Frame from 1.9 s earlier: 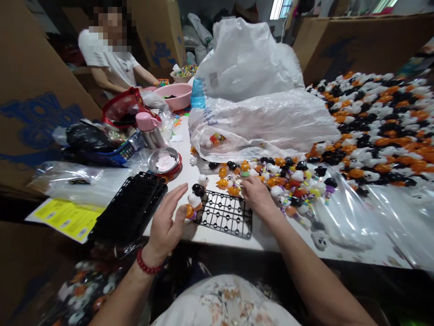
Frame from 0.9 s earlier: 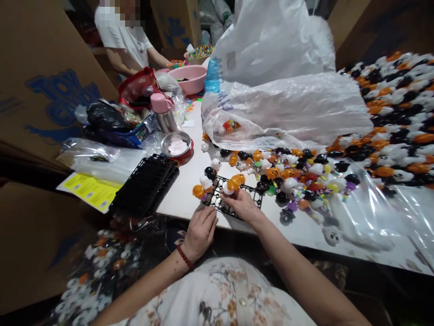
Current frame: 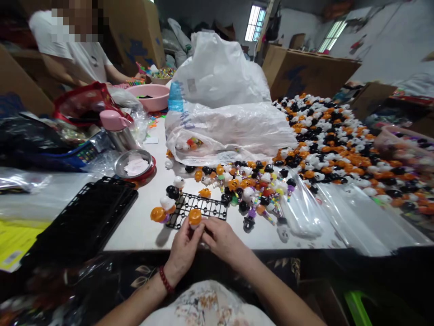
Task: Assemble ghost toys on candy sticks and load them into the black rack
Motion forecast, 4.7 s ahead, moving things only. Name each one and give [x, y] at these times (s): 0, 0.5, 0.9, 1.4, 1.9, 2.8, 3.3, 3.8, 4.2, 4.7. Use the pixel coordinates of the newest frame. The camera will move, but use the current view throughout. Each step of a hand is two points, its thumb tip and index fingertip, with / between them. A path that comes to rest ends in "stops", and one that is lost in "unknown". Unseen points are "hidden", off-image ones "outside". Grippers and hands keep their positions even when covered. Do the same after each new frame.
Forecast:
orange pumpkin candy stick with white collar: [195, 219] [192, 241] [176, 258] [166, 248] [159, 252] [154, 246] [169, 254] [196, 214] [183, 203] hidden
orange pumpkin candy stick with white collar: hidden hidden [207, 199] [188, 243] [194, 228] [175, 225] [173, 222] stops
left hand: [202, 226]/[201, 222] [193, 247]/[191, 239] [181, 256]/[182, 242] [182, 248]/[181, 234] [175, 250]/[170, 233] [165, 255]/[164, 251] [174, 266]/[179, 242] [163, 236]/[159, 217] [177, 230]/[180, 205] [180, 229]/[184, 199]
right hand: [204, 231]/[198, 226] [251, 179]/[243, 176] [221, 204]/[216, 202] [205, 248]/[196, 243] [198, 243]/[197, 247] [182, 228]/[177, 228] [191, 240]/[186, 233] [208, 217]/[202, 216] [186, 205]/[188, 206] [178, 211]/[176, 214]

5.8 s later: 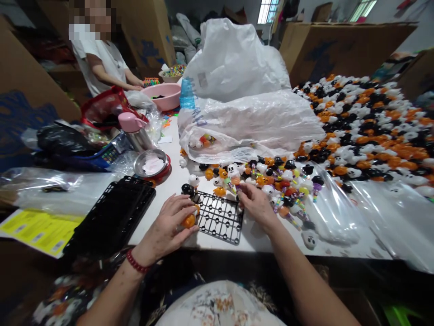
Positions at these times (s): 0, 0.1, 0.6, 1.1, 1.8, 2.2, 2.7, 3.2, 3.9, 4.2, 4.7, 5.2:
orange pumpkin candy stick with white collar: hidden hidden [200, 214] [200, 214] [203, 220] [201, 213] [198, 201] [198, 205] hidden hidden hidden hidden
white ghost candy stick with orange collar: [234, 174] [227, 177] [210, 193] [211, 191] [212, 190] [214, 190] [209, 195] [207, 198] [206, 199] [204, 200] [197, 203] [196, 207]
left hand: [194, 226]/[198, 212] [194, 226]/[198, 212] [195, 227]/[198, 206] [187, 213]/[198, 203] [218, 245]/[221, 238] [219, 234]/[221, 234] [199, 195]/[194, 191] [199, 201]/[197, 198] [196, 209]/[200, 208] [195, 208]/[196, 210] [196, 210]/[193, 207] [200, 211]/[204, 206]
right hand: [238, 192]/[236, 188] [230, 196]/[229, 194] [200, 206]/[201, 206] [204, 205]/[206, 199] [205, 204]/[207, 199] [205, 204]/[208, 199] [201, 211]/[201, 203] [203, 212]/[201, 204] [203, 211]/[201, 205] [204, 214]/[200, 207] [202, 217]/[198, 214] [200, 216]/[197, 217]

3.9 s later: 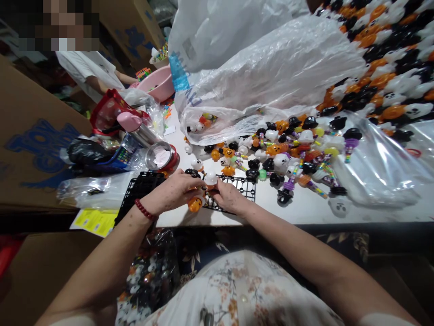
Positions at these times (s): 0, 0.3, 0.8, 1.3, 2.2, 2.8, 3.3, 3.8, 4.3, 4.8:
white ghost candy stick with orange collar: [210, 180] [208, 181] [203, 185] [202, 190] [197, 187] stops
orange pumpkin candy stick with green collar: hidden hidden hidden hidden hidden [217, 162] [218, 171] hidden hidden hidden
left hand: [200, 192]/[204, 190] [199, 191]/[202, 192] [199, 193]/[196, 190] [203, 193]/[208, 188] [192, 189]/[200, 177] [194, 189]/[204, 177] [192, 186]/[200, 171] [198, 188]/[204, 169] [198, 185]/[203, 169] [195, 182]/[201, 169]
right hand: [212, 192]/[209, 186] [214, 195]/[209, 188] [212, 197]/[208, 195] [210, 197]/[208, 198] [237, 165]/[239, 167] [217, 180]/[219, 180] [226, 175]/[228, 177] [204, 170]/[205, 174] [216, 172]/[212, 170] [289, 146]/[287, 146]

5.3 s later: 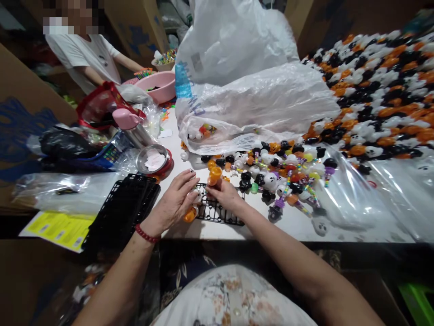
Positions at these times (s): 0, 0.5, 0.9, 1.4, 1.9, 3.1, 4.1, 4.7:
orange pumpkin candy stick with orange collar: [214, 177] [201, 185] [201, 183] [199, 185] stops
right hand: [206, 188]/[207, 187] [203, 193]/[201, 191] [204, 195]/[200, 194] [205, 193]/[202, 193] [279, 174]/[276, 173] [204, 173]/[201, 173] [254, 155]/[258, 151] [254, 162]/[254, 160]

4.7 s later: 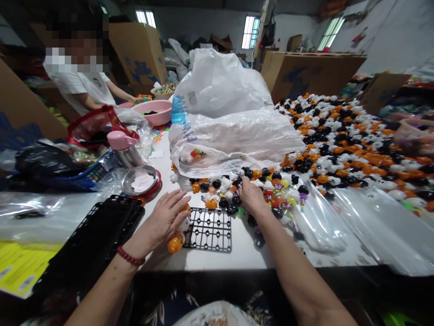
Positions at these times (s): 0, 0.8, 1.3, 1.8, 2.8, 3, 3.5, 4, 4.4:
black plastic grid rack: [207, 229] [207, 229] [207, 229] [207, 229] [207, 229] [207, 229] [213, 231] [215, 228] [217, 225]
white ghost candy stick with orange collar: hidden hidden hidden hidden [230, 190] [222, 208] [213, 231] [197, 244] [199, 238]
left hand: [186, 212]/[191, 200] [187, 213]/[193, 199] [186, 212]/[193, 193] [194, 212]/[199, 197] [210, 260]/[211, 239] [211, 257]/[210, 236] [202, 261]/[203, 246] stops
right hand: [241, 187]/[241, 185] [195, 207]/[196, 206] [193, 208]/[189, 207] [194, 209]/[190, 208] [237, 198]/[237, 197] [225, 215]/[225, 213] [204, 238]/[206, 232] [199, 243]/[200, 243] [199, 241]/[197, 242]

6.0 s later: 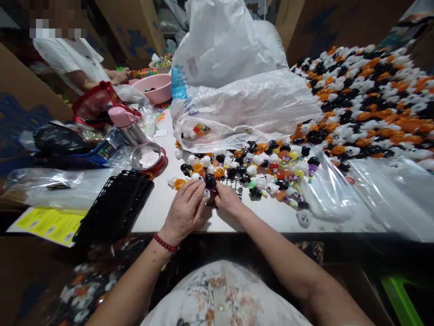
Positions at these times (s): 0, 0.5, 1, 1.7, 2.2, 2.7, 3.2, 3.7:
black toy candy stick with green collar: [246, 180] [246, 180] [241, 175] [212, 173] [208, 176] hidden hidden hidden
left hand: [204, 200]/[210, 183] [214, 193]/[219, 176] [209, 192]/[214, 177] [208, 189]/[215, 175] [210, 187]/[215, 171] [211, 187]/[214, 174] [203, 196]/[204, 181] [200, 198]/[200, 181]
right hand: [214, 193]/[209, 189] [250, 187]/[247, 185] [250, 180]/[251, 182] [214, 184]/[209, 177] [211, 183]/[207, 180] [202, 191]/[199, 192] [219, 163]/[216, 165] [216, 172]/[215, 173]

